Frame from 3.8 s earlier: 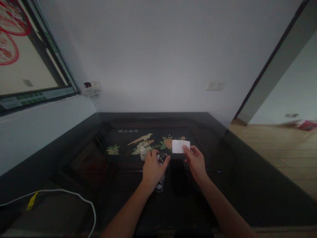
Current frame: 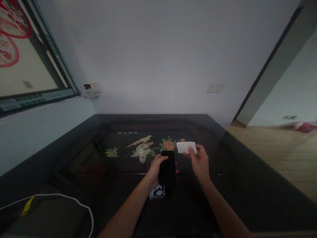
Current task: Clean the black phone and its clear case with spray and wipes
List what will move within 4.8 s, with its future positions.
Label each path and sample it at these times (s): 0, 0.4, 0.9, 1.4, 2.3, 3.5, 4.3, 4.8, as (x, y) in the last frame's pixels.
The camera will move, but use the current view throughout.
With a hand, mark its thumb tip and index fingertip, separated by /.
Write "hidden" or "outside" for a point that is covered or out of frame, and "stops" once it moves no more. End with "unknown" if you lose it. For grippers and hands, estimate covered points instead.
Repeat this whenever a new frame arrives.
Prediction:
white folded wipe: (186, 147) (174, 154) (170, 175) (177, 157) (171, 176) (185, 151) (170, 178) (184, 152)
left hand: (168, 156)/(168, 155) (164, 155)/(172, 156) (160, 153)/(169, 157) (162, 154)/(172, 157) (159, 151)/(163, 153) (163, 154)/(174, 159) (161, 152)/(171, 156) (164, 154)/(175, 159)
right hand: (189, 148)/(190, 146) (177, 158)/(172, 153) (170, 176)/(170, 177) (179, 154)/(177, 156) (171, 174)/(170, 175) (186, 149)/(187, 150) (167, 184)/(167, 180) (183, 150)/(181, 149)

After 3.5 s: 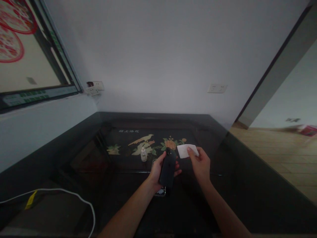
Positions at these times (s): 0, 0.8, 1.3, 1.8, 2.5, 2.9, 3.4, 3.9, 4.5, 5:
white folded wipe: (187, 151) (173, 176) (186, 151) (174, 168) (184, 156) (179, 180) (186, 191) (176, 180) (181, 193) (189, 185)
left hand: (166, 153)/(177, 158) (163, 151)/(173, 155) (166, 153)/(177, 158) (166, 153)/(175, 158) (167, 152)/(171, 157) stops
right hand: (189, 149)/(190, 150) (169, 182)/(169, 179) (186, 150)/(183, 148) (171, 170)/(167, 166) (184, 155)/(184, 155) (182, 186)/(176, 178) (190, 193)/(182, 185) (181, 189)/(174, 182) (184, 200)/(177, 192) (191, 191)/(186, 184)

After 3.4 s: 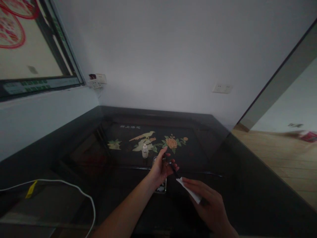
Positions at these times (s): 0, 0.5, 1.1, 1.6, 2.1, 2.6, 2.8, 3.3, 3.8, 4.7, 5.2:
black smartphone: (172, 169) (170, 166) (172, 168) (173, 168) (173, 169) (173, 171) (173, 172) (174, 171) (174, 171) (181, 153) (180, 156)
clear patterned phone case: (161, 186) (161, 186) (161, 186) (161, 186) (161, 186) (161, 186) (161, 186) (161, 186) (161, 186) (161, 176) (163, 172)
white folded wipe: (190, 191) (181, 180) (183, 193) (193, 185) (184, 190) (195, 180) (201, 174) (194, 179) (197, 183) stops
left hand: (165, 149)/(170, 155) (170, 150)/(172, 156) (167, 149)/(170, 154) (169, 150)/(171, 155) (169, 150)/(171, 156) (169, 151)/(171, 156) (169, 150)/(171, 156) (172, 152)/(172, 156) (178, 157)/(173, 159) (158, 159)/(156, 159) (158, 157)/(156, 157)
right hand: (192, 193)/(184, 185) (183, 189)/(177, 182) (185, 199)/(178, 191) (194, 191)/(189, 184) (188, 196)/(180, 191) (198, 177)/(198, 171) (203, 172)/(206, 172) (199, 174)/(204, 182) (182, 178)/(176, 172) (181, 156)/(176, 152) (180, 155)/(176, 155)

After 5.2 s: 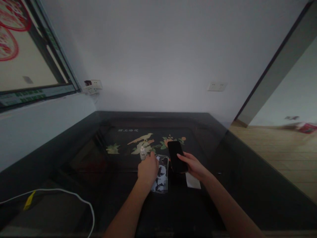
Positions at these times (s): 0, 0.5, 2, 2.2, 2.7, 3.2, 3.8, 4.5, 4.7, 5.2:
black smartphone: (177, 157) (175, 161) (172, 164) (172, 166) (173, 169) (175, 167) (176, 168) (171, 159) stops
clear patterned phone case: (160, 174) (172, 174) (170, 167) (171, 168) (172, 170) (175, 167) (176, 169) (171, 160) stops
left hand: (155, 159)/(154, 159) (166, 154)/(165, 157) (163, 154)/(166, 156) (164, 154)/(167, 156) (166, 155)/(170, 159) (169, 155)/(170, 162) (177, 189)/(179, 180) (178, 177)/(176, 167) (180, 178)/(176, 169) (178, 177)/(173, 165)
right hand: (177, 155)/(173, 155) (175, 157)/(171, 159) (174, 156)/(173, 152) (175, 153)/(172, 155) (175, 154)/(172, 161) (178, 151)/(176, 158) (178, 152)/(177, 161) (175, 158)/(172, 158) stops

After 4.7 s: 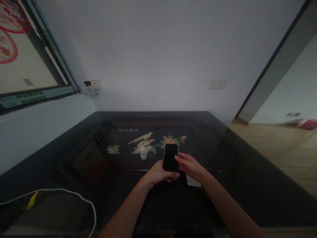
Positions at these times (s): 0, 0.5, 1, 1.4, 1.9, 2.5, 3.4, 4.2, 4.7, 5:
black smartphone: (171, 158) (170, 157) (172, 158) (172, 161) (170, 166) (168, 170) stops
clear patterned phone case: (171, 159) (170, 157) (173, 159) (172, 162) (170, 166) (168, 170) stops
left hand: (180, 177)/(176, 167) (178, 176)/(173, 163) (175, 166)/(173, 167) (174, 174)/(172, 174) (163, 154)/(163, 153) (163, 155)/(163, 153) (160, 159)/(163, 154) stops

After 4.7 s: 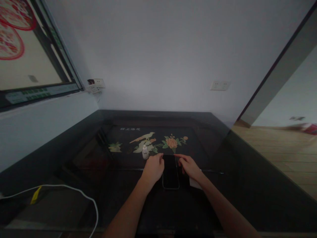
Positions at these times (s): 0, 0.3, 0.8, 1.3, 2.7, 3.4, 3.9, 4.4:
left hand: (161, 158)/(165, 154) (162, 160)/(165, 155) (163, 162)/(165, 156) (164, 163)/(165, 158) (163, 159)/(163, 158) (164, 159)/(161, 160) (178, 163)/(164, 155) (178, 164)/(167, 155)
right hand: (180, 160)/(173, 156) (180, 161)/(174, 156) (180, 161)/(174, 156) (180, 161)/(174, 156) (178, 159)/(174, 156) (178, 153)/(177, 159) stops

